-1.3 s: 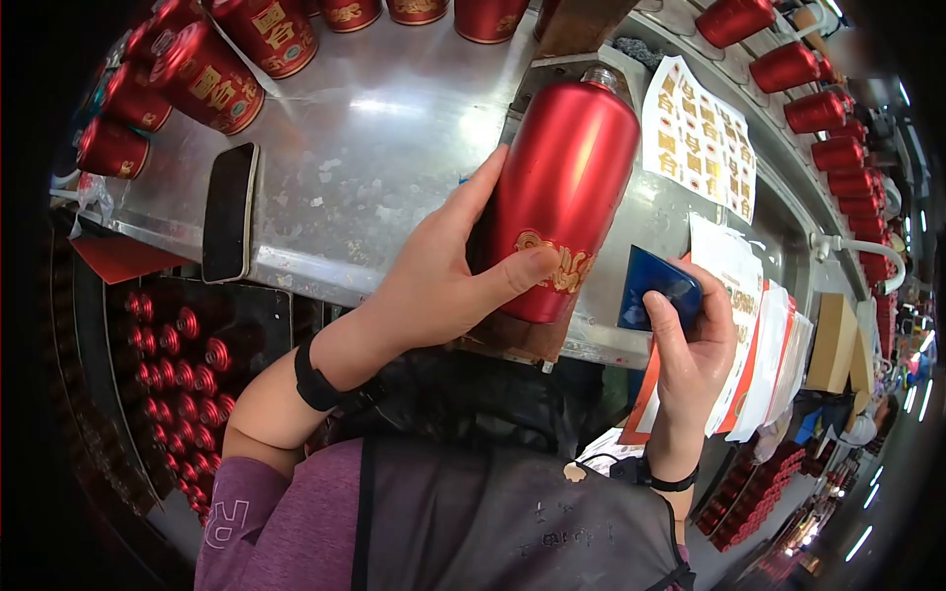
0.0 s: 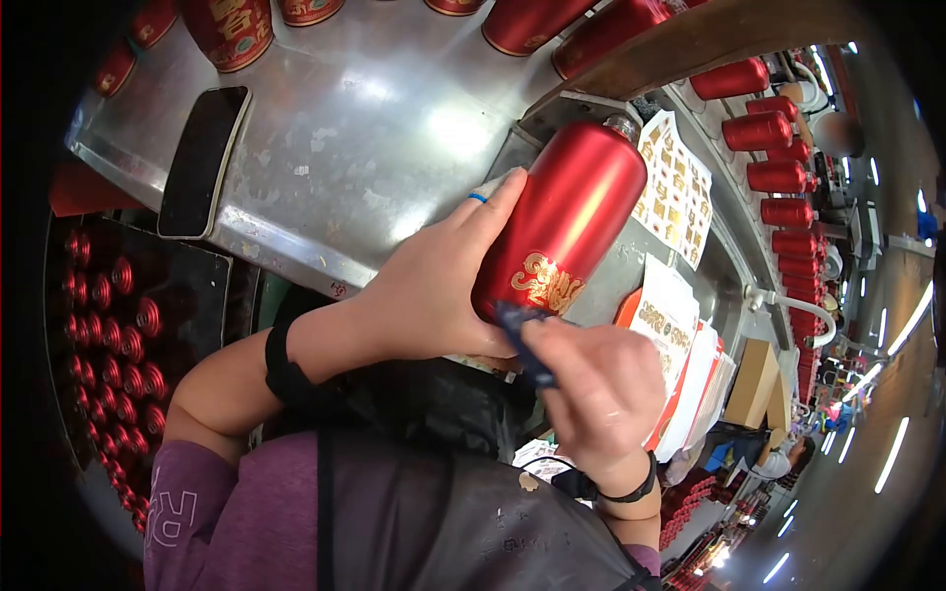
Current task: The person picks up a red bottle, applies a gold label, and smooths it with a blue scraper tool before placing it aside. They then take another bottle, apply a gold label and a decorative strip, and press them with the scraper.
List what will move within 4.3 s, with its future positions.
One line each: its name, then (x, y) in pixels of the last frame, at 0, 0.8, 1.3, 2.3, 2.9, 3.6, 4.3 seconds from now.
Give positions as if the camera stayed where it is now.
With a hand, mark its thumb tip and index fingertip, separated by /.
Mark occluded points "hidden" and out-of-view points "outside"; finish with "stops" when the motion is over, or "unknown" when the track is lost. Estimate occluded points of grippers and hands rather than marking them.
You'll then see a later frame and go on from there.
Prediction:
blue scraper: (525, 340) (601, 337) (569, 326) (601, 318) (633, 338) (603, 305) (601, 298)
left hand: (527, 340)/(512, 165) (523, 338)/(524, 164) (509, 331)/(526, 164) (499, 328)/(528, 177) outside (113, 299)/(112, 327) (513, 316)/(554, 178)
right hand: (552, 372)/(543, 325) (602, 362)/(617, 323) (578, 363)/(584, 320) (589, 313)/(609, 297) (625, 338)/(638, 327) (588, 308)/(607, 290) (601, 304)/(613, 287)

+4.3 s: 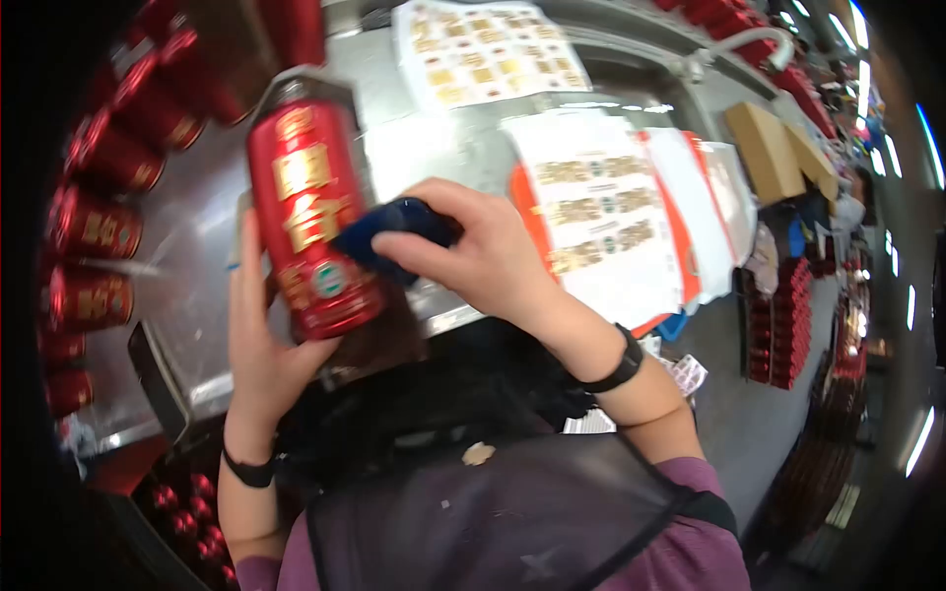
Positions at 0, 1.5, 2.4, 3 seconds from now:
red bottle with gold labels: (313, 211) (309, 217) (296, 219) (292, 238)
thin decorative decal strip: hidden hidden (745, 193) (618, 87)
left hand: (347, 317)/(250, 210) (327, 322)/(301, 264) (312, 324)/(288, 270) (310, 350)/(292, 301)
right hand: (391, 244)/(402, 213) (756, 235)/(752, 241) (757, 234)/(766, 244) (643, 89)/(648, 105)

